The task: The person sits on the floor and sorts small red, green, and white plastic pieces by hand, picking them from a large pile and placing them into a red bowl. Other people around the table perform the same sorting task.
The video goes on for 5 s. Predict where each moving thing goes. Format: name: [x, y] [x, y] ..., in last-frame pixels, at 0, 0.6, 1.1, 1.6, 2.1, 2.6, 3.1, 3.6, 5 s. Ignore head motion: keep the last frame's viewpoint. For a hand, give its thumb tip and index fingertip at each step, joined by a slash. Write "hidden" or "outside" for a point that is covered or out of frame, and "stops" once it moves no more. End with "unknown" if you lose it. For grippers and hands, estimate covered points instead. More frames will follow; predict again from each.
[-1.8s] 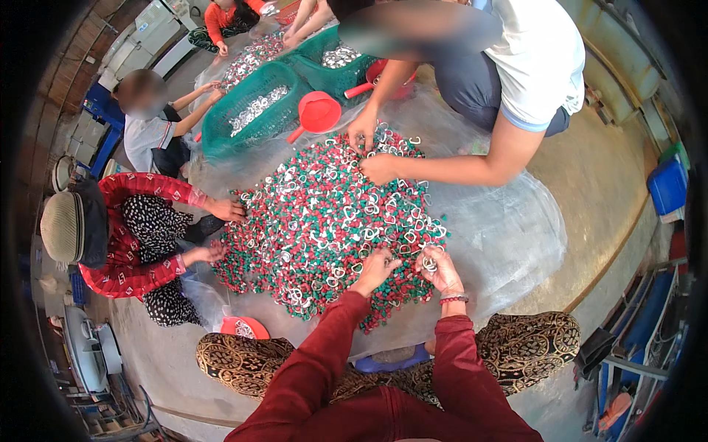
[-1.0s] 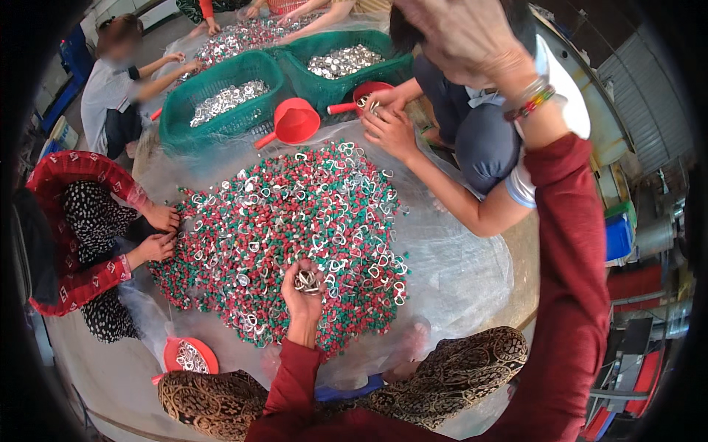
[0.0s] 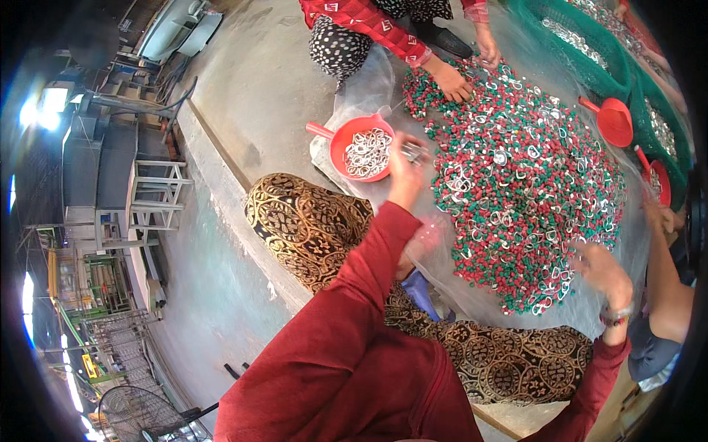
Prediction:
bunch of silver metal rings: hidden hidden hidden hidden hidden [544, 274] [533, 271] hidden [514, 264]
bunch of silver metal rings: hidden hidden hidden hidden [534, 296] [536, 303] [550, 315] hidden [531, 277]
left hand: [398, 134]/[407, 138] [514, 190]/[517, 183] [519, 291]/[521, 290] [529, 259]/[532, 255] [532, 277]/[538, 270] [545, 268]/[552, 267] [544, 276]/[539, 273] [518, 274]/[517, 262] [518, 268]/[517, 260]
right hand: [573, 263]/[572, 245] [583, 281]/[588, 262] [526, 310]/[535, 311] [524, 286]/[528, 285] [540, 297]/[541, 294] [547, 297]/[541, 301] [562, 312]/[556, 314] [541, 284]/[538, 291] [539, 263]/[535, 257]

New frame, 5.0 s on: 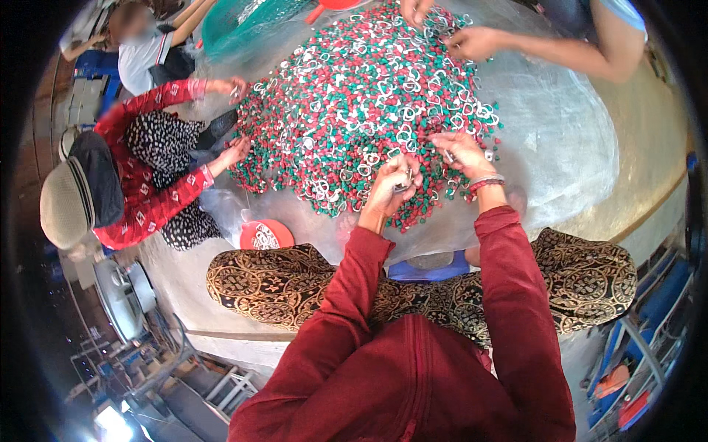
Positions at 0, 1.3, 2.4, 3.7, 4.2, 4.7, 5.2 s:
bunch of silver metal rings: [403, 180] [374, 137] [369, 139] [265, 232] hidden hidden hidden
bunch of silver metal rings: [447, 155] [474, 168] [449, 144] hidden hidden hidden hidden
left hand: [409, 177]/[401, 174] [379, 115]/[384, 123] [371, 121]/[373, 119] [251, 239]/[251, 233] [364, 199]/[355, 186] [396, 181]/[391, 171] [407, 140]/[401, 145]
right hand: [434, 140]/[429, 140] [469, 171]/[477, 167] [456, 135]/[449, 130] [309, 127]/[303, 120] [414, 165]/[413, 117] [428, 167]/[421, 154] [441, 141]/[438, 129]

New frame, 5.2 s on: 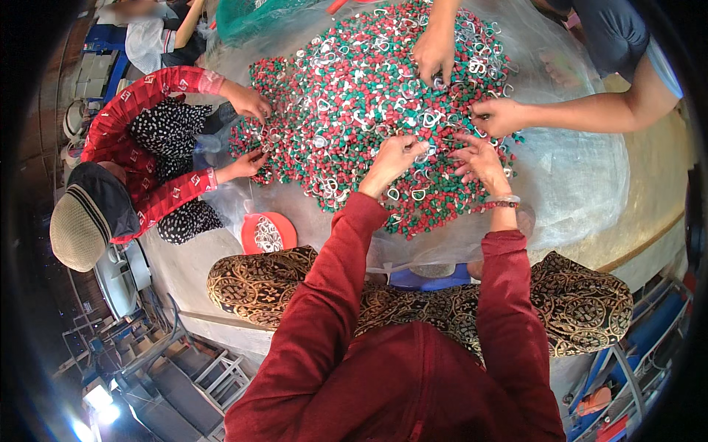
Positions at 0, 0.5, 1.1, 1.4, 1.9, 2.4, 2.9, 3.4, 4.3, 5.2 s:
bunch of silver metal rings: [424, 149] [404, 169] hidden hidden hidden [409, 201] hidden hidden [304, 209] hidden
bunch of silver metal rings: hidden hidden hidden hidden [469, 161] [472, 165] [449, 176] [451, 173] hidden [475, 164]
left hand: [425, 147]/[417, 150] [398, 151]/[409, 159] [417, 197]/[412, 181] [420, 205]/[416, 194] [417, 197]/[407, 188] [415, 202]/[409, 195] [380, 161]/[384, 170] [397, 202]/[394, 188] [296, 196]/[302, 205] [401, 215]/[392, 207]
right hand: [458, 151]/[456, 138] [429, 180]/[429, 176] [481, 162]/[480, 150] [474, 165]/[477, 151] [476, 147]/[469, 154] [470, 145]/[461, 141] [446, 176]/[454, 174] [454, 160]/[448, 156] [393, 191]/[398, 186] [471, 145]/[470, 147]

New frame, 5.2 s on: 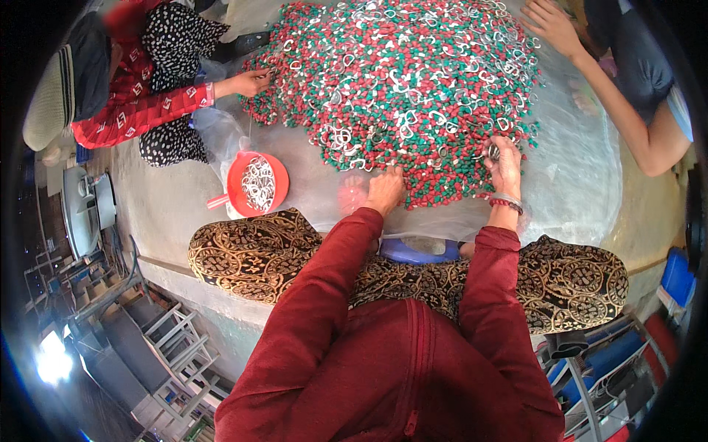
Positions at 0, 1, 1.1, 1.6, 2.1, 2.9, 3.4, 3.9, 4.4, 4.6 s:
bunch of silver metal rings: hidden [407, 123] [404, 126] [380, 133] [385, 109] [405, 145] [264, 154] hidden hidden hidden
bunch of silver metal rings: [492, 152] [497, 142] [501, 141] [493, 134] hidden hidden hidden hidden hidden hidden
left hand: [402, 186]/[395, 175] [409, 127]/[405, 123] [414, 134]/[410, 129] [381, 117]/[384, 122] [390, 94]/[400, 88] [388, 125]/[402, 124] [236, 155]/[242, 147] [239, 157]/[227, 161] [476, 152]/[470, 144] [475, 142]/[473, 144]
right hand: [494, 135]/[492, 136] [499, 125]/[489, 122] [510, 125]/[497, 122] [502, 114]/[486, 110] [450, 142]/[456, 138] [414, 113]/[414, 107] [381, 75]/[380, 68] [532, 119]/[538, 118] [524, 154]/[527, 149] [527, 166]/[531, 160]

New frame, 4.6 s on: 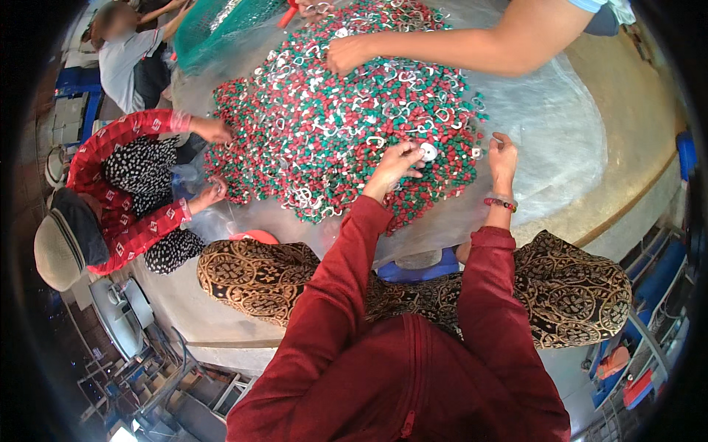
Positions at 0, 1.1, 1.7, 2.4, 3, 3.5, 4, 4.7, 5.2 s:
silver metal discs: [427, 152] hidden hidden [364, 149] outside hidden hidden hidden hidden
left hand: [421, 148]/[424, 149] [366, 136]/[363, 133] [335, 109]/[330, 104] [348, 118]/[379, 123] outside [304, 75]/[306, 72] [349, 203]/[331, 202] [354, 178]/[323, 167] [295, 142]/[281, 120]
right hand: [491, 142]/[495, 133] [452, 165]/[456, 147] [413, 130]/[414, 124] [363, 127]/[364, 112] [399, 104]/[394, 103] [443, 117]/[461, 101] [398, 138]/[401, 98] [364, 178]/[345, 145] [339, 127]/[313, 118]

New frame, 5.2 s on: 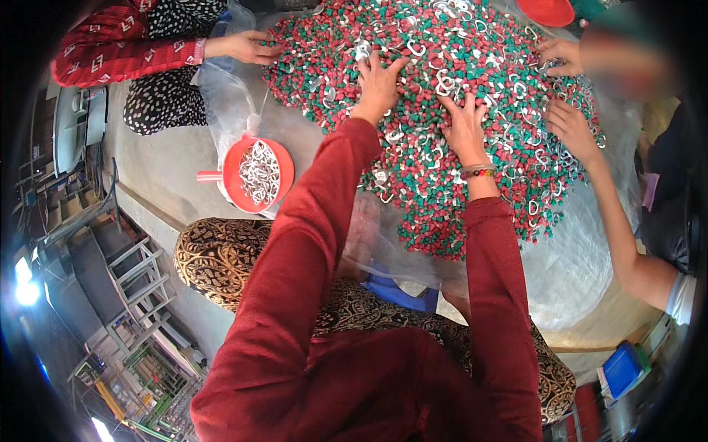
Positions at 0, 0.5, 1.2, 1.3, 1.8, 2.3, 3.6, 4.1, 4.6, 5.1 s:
bunch of silver metal pieces: hidden hidden [454, 188] [445, 185] [383, 170] hidden [506, 178] [451, 217] hidden hidden
silver metal discs: hidden hidden hidden hidden [505, 187] [571, 273] hidden [507, 222] [462, 211] [505, 228]
left hand: [397, 92]/[406, 60] [388, 125]/[398, 97] [454, 202]/[449, 192] [445, 198]/[439, 189] [372, 147]/[390, 155] [377, 171]/[372, 161] [507, 180]/[511, 173] [457, 195]/[467, 204] [424, 161]/[426, 154] [402, 144]/[404, 139]
right hand: [455, 127]/[442, 96] [465, 178]/[464, 155] [507, 187]/[512, 172] [487, 173]/[494, 158] [513, 184]/[516, 179] [593, 269]/[585, 269] [511, 197]/[516, 195] [511, 218]/[515, 214] [478, 190]/[469, 188] [526, 220]/[520, 192]

